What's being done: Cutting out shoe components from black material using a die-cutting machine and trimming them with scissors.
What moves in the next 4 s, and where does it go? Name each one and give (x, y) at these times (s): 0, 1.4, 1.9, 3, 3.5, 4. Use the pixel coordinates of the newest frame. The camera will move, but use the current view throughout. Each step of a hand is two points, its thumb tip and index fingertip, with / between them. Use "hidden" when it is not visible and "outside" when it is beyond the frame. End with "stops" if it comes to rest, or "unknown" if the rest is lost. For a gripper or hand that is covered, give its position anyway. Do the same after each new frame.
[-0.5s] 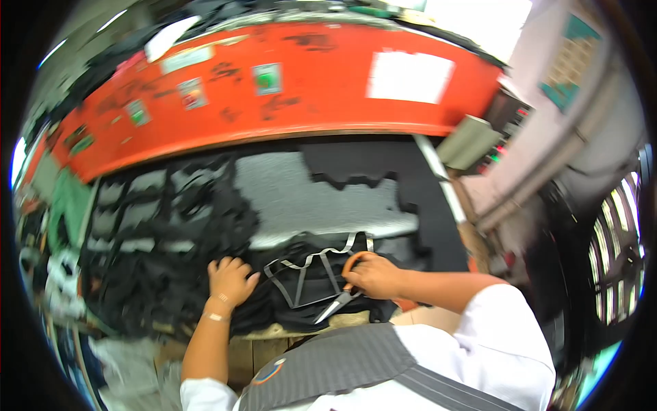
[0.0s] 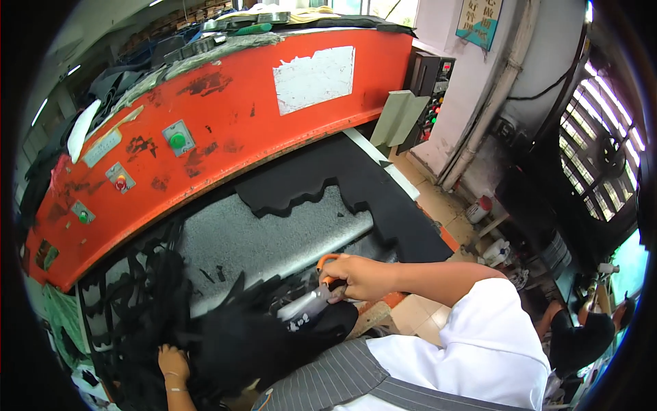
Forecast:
orange-handled scissors: (316, 293) (299, 260) (234, 224) (137, 256) (130, 266) (110, 276)
metal cutting die: (300, 304) (280, 255) (263, 253) stops
black scrap material web: (185, 324) (172, 321) (175, 320) (165, 319) (152, 325) (147, 332)
left hand: (187, 354)/(183, 353) (113, 283)/(112, 274) (192, 251)/(188, 252) (136, 277)/(139, 276) (104, 280)/(95, 280) (111, 291)/(113, 291)
right hand: (332, 300)/(329, 287) (311, 281)/(319, 257) (218, 234)/(258, 235) (119, 265)/(155, 263) (133, 285)/(146, 259) (96, 282)/(127, 278)

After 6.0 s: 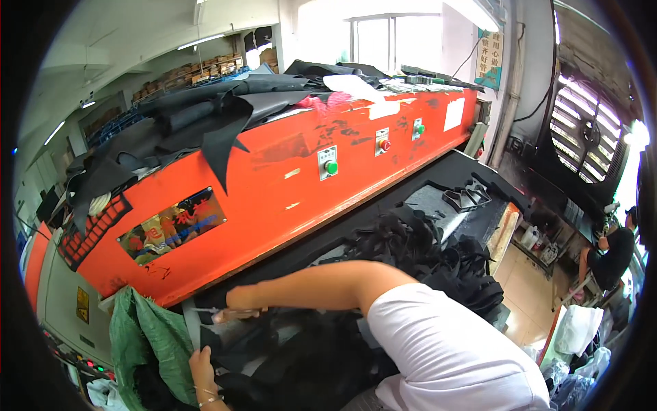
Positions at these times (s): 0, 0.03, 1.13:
black scrap material web: (328, 334) (326, 338) (362, 317)
left hand: (208, 347)/(206, 347) (209, 352)/(204, 349) (304, 330)/(270, 326)
right hand: (218, 317)/(249, 316) (221, 315)/(253, 312) (387, 90)/(386, 78)

